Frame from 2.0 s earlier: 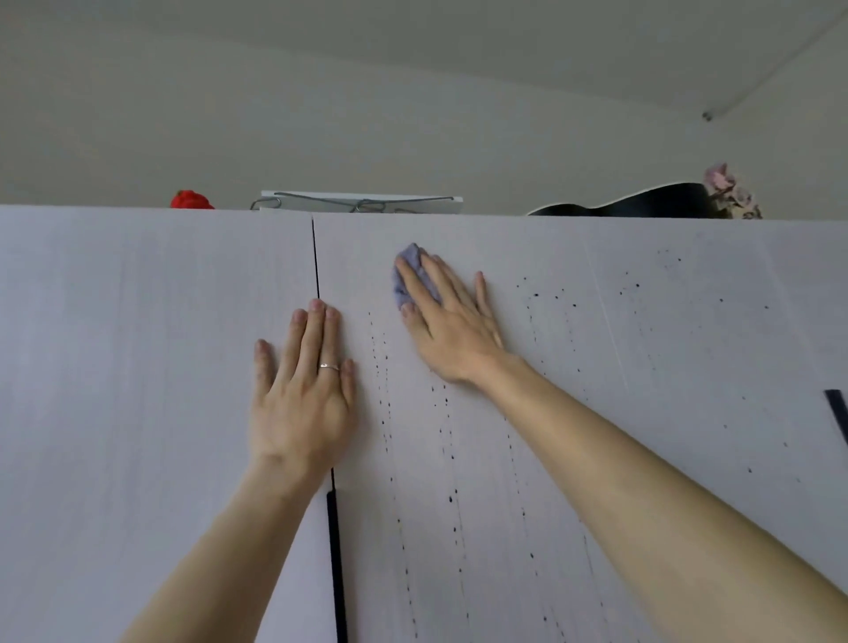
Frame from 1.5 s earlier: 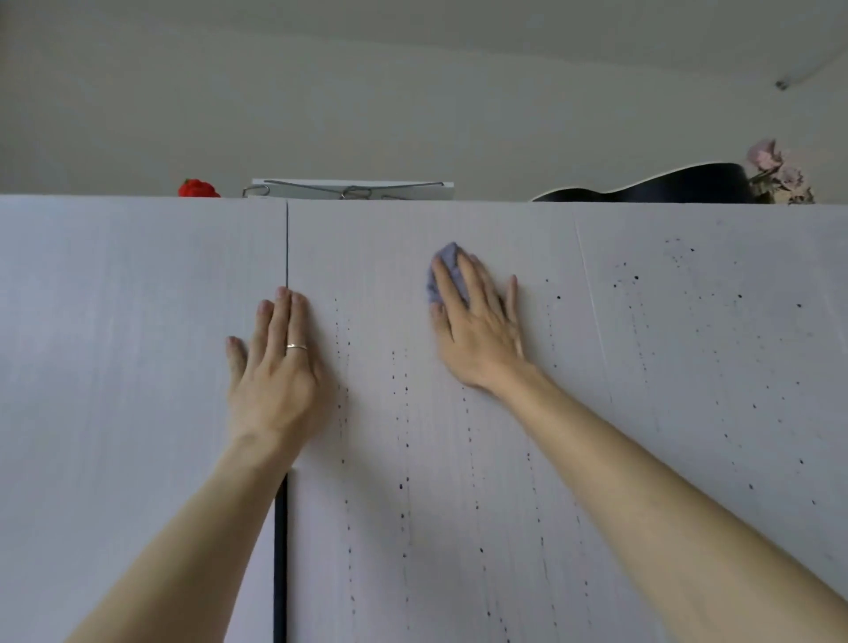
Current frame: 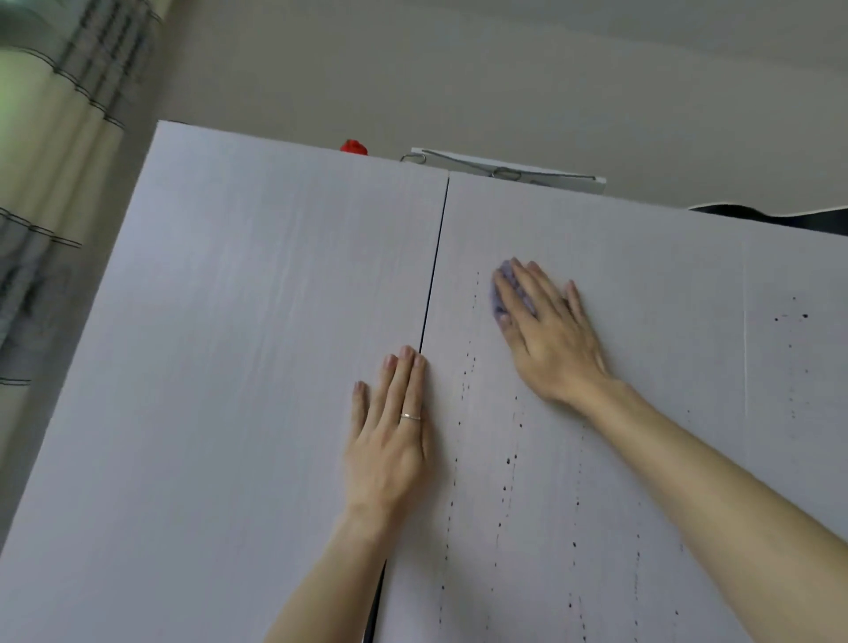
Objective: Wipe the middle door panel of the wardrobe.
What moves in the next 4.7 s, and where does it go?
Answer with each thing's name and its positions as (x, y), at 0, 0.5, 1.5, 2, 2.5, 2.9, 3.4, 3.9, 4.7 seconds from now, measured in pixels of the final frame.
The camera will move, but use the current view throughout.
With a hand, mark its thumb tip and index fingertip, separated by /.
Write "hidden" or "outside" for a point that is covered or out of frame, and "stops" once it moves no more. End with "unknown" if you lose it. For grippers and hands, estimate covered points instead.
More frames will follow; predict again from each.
small purple cloth: (510, 289) (494, 243) (492, 308) (554, 330) (573, 361) (630, 335) (645, 364) (668, 399) (554, 492)
left hand: (404, 415)/(408, 356) (391, 434)/(401, 373) (390, 429)/(396, 373) (394, 430)/(401, 372) (391, 427)/(401, 371) (390, 428)/(399, 373) (395, 427)/(401, 376) (396, 425)/(402, 375) (388, 458)/(388, 401)
right hand: (507, 311)/(503, 269) (490, 264)/(489, 225) (493, 333)/(482, 292) (547, 354)/(553, 312) (568, 387)/(575, 343) (625, 357)/(634, 315) (637, 390)/(642, 348) (662, 423)/(673, 378) (551, 522)/(554, 469)

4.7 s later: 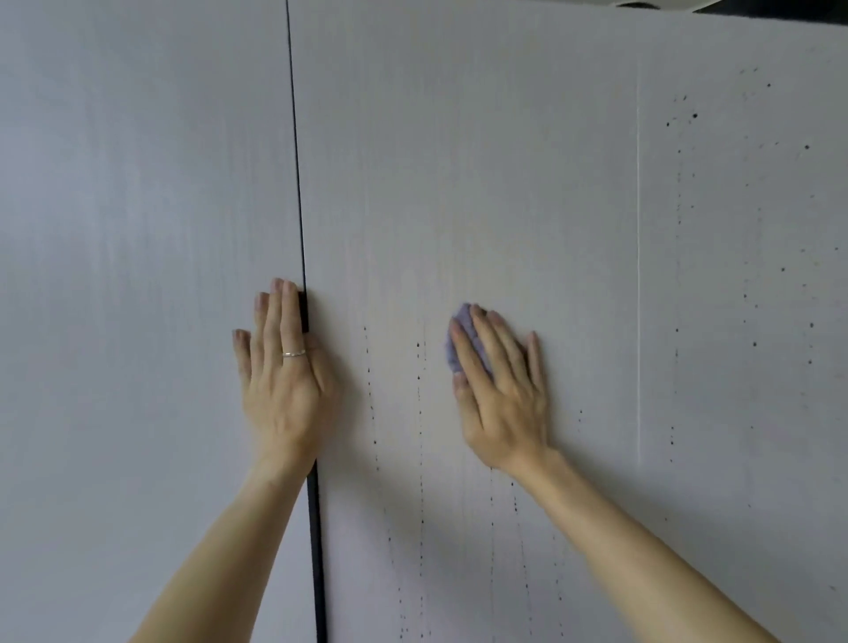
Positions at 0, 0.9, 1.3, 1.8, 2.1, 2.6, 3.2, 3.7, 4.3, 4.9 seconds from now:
small purple cloth: (465, 339) (391, 250) (361, 248) (349, 244) (340, 358) (391, 428) (488, 434) (551, 432) (553, 505) (505, 529)
left hand: (293, 343)/(277, 284) (292, 402)/(281, 336) (295, 439)/(280, 375) (287, 441)/(282, 375) (291, 437)/(284, 375) (296, 431)/(284, 374) (290, 431)/(278, 372) (296, 426)/(278, 378) (308, 514)/(281, 470) (312, 542)/(284, 499)
right hand: (465, 365)/(464, 318) (394, 280)/(389, 233) (368, 274)/(349, 229) (357, 272)/(334, 231) (348, 386)/(317, 351) (393, 456)/(364, 420) (488, 458)/(472, 415) (555, 458)/(548, 413) (552, 522)/(542, 479) (515, 549)/(485, 516)

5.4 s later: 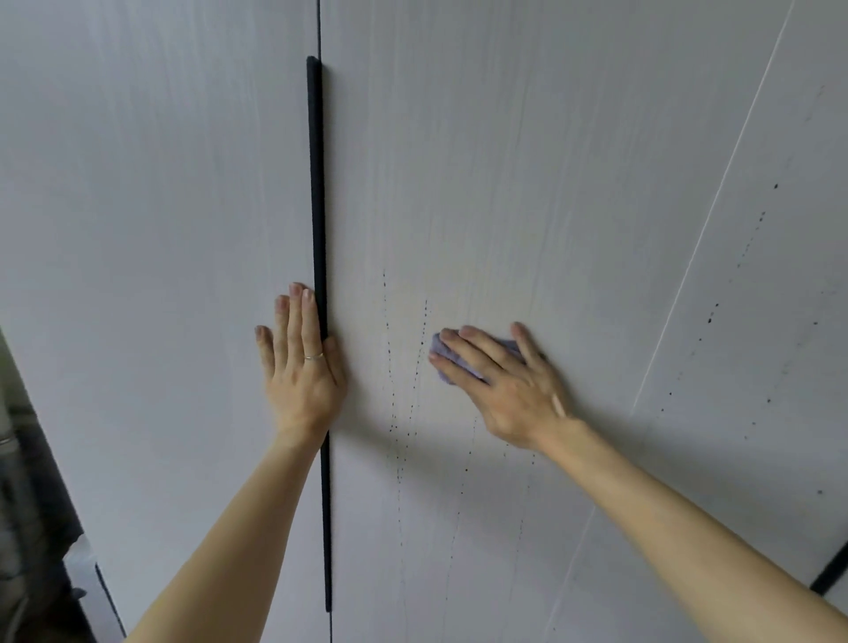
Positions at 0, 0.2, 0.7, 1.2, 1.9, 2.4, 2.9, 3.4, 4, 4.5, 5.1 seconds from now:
small purple cloth: (460, 357) (468, 228) (428, 235) (413, 151) (384, 385) (538, 332) (637, 285) (534, 351) (477, 332) (420, 402) (372, 360)
left hand: (315, 335)/(292, 293) (315, 334)/(292, 293) (316, 334)/(294, 293) (313, 333)/(294, 291) (311, 337)/(292, 294) (315, 339)/(292, 296) (313, 343)/(287, 301) (314, 340)/(289, 301) (318, 340)/(293, 300) (323, 360)/(299, 316) (324, 426)/(303, 385)
right hand: (478, 375)/(437, 345) (473, 252)/(458, 205) (433, 257)/(411, 214) (422, 181)/(402, 129) (414, 399)/(358, 382) (537, 357)/(536, 312) (623, 307)/(644, 263) (541, 377)/(531, 333) (497, 352)/(462, 318) (444, 415)/(401, 387) (393, 379)/(350, 347)

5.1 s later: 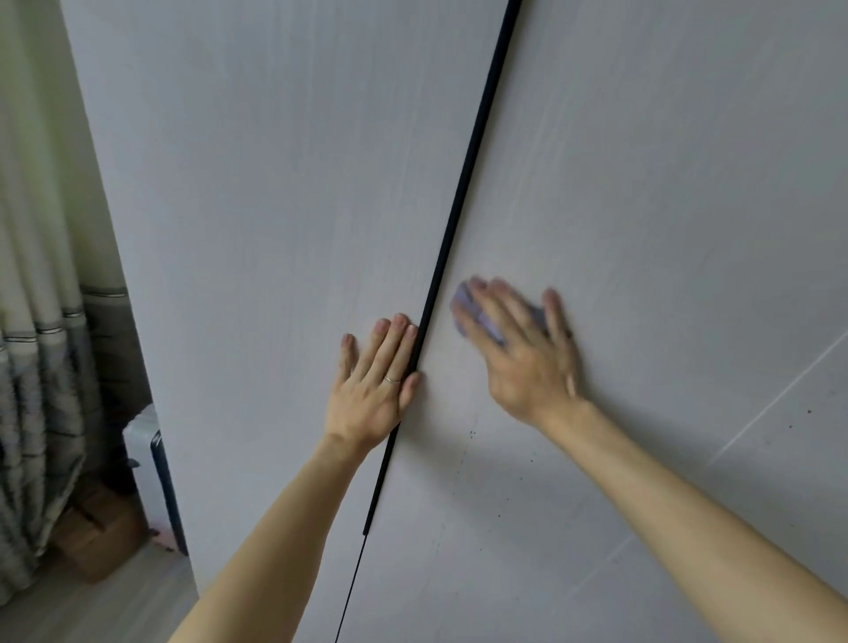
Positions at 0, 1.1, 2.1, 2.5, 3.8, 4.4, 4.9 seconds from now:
small purple cloth: (482, 312) (646, 520) (594, 476) (589, 470) (465, 447) (405, 450) (602, 510)
left hand: (412, 369)/(402, 323) (459, 444)/(423, 380) (418, 380)/(436, 333) (420, 387)/(438, 346) (409, 400)/(431, 364) stops
right hand: (498, 336)/(464, 293) (653, 500)/(659, 494) (589, 480)/(621, 463) (580, 478)/(610, 452) (473, 470)/(477, 434) (414, 468)/(410, 431) (587, 512)/(601, 494)

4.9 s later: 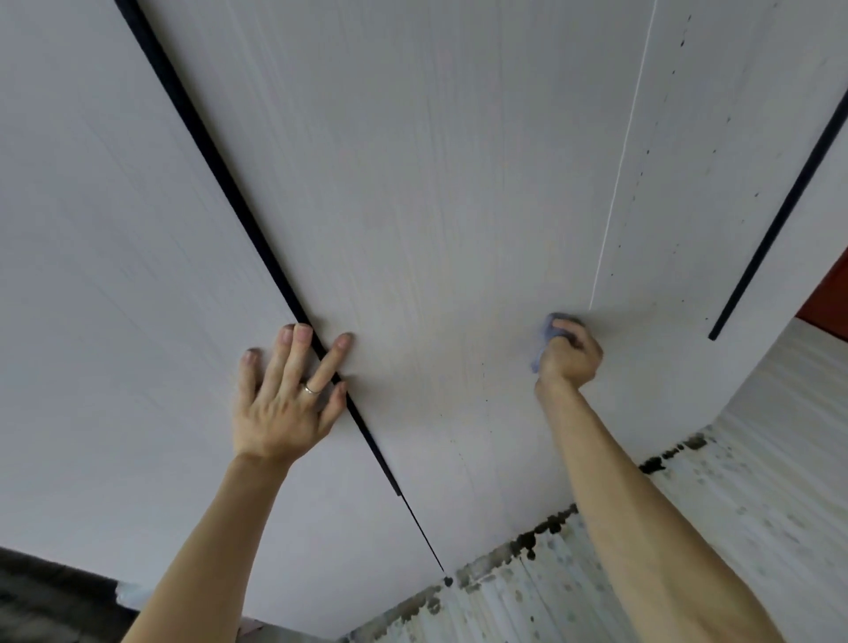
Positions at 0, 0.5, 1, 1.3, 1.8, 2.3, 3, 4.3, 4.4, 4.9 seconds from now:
small purple cloth: (553, 338) (381, 436) (577, 331) (422, 401) (502, 370) (458, 382) (459, 505) (524, 544) (516, 546) (502, 550)
left hand: (340, 378)/(338, 336) (339, 372)/(338, 327) (339, 374)/(335, 330) (343, 375)/(338, 331) (333, 376)/(330, 335) (334, 377)/(331, 336) (444, 501)/(435, 489) (515, 556)/(511, 551) (507, 556)/(501, 550) (494, 540)/(497, 528)
right hand: (544, 347)/(545, 327) (395, 452)/(372, 434) (577, 343)/(581, 315) (429, 421)/(415, 402) (500, 385)/(500, 354) (463, 392)/(452, 366) (459, 495)/(449, 473) (530, 539)/(527, 527) (530, 541)/(527, 530) (512, 536)/(496, 522)

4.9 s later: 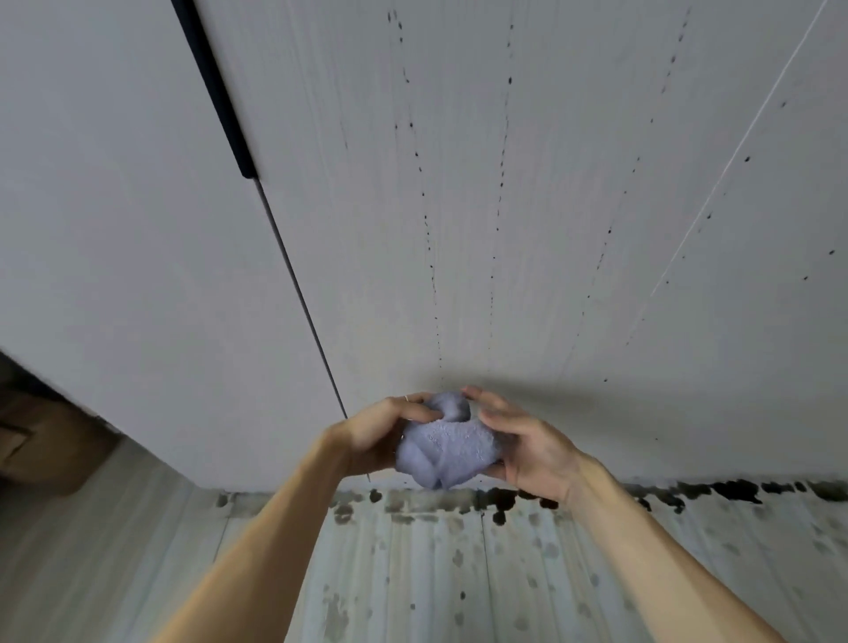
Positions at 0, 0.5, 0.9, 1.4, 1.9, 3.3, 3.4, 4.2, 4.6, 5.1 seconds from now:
small purple cloth: (447, 444) (460, 424) (479, 356) outside (372, 16) outside outside (644, 67) (582, 175) (536, 187)
left hand: (438, 422)/(456, 414) (456, 440)/(455, 400) (472, 328)/(453, 320) outside outside outside outside outside outside (239, 33)/outside
right hand: (472, 422)/(456, 395) (470, 427)/(479, 410) (473, 357)/(483, 325) outside (364, 46)/outside outside outside (651, 74)/(627, 16) (586, 189)/(587, 125) (540, 205)/(541, 140)

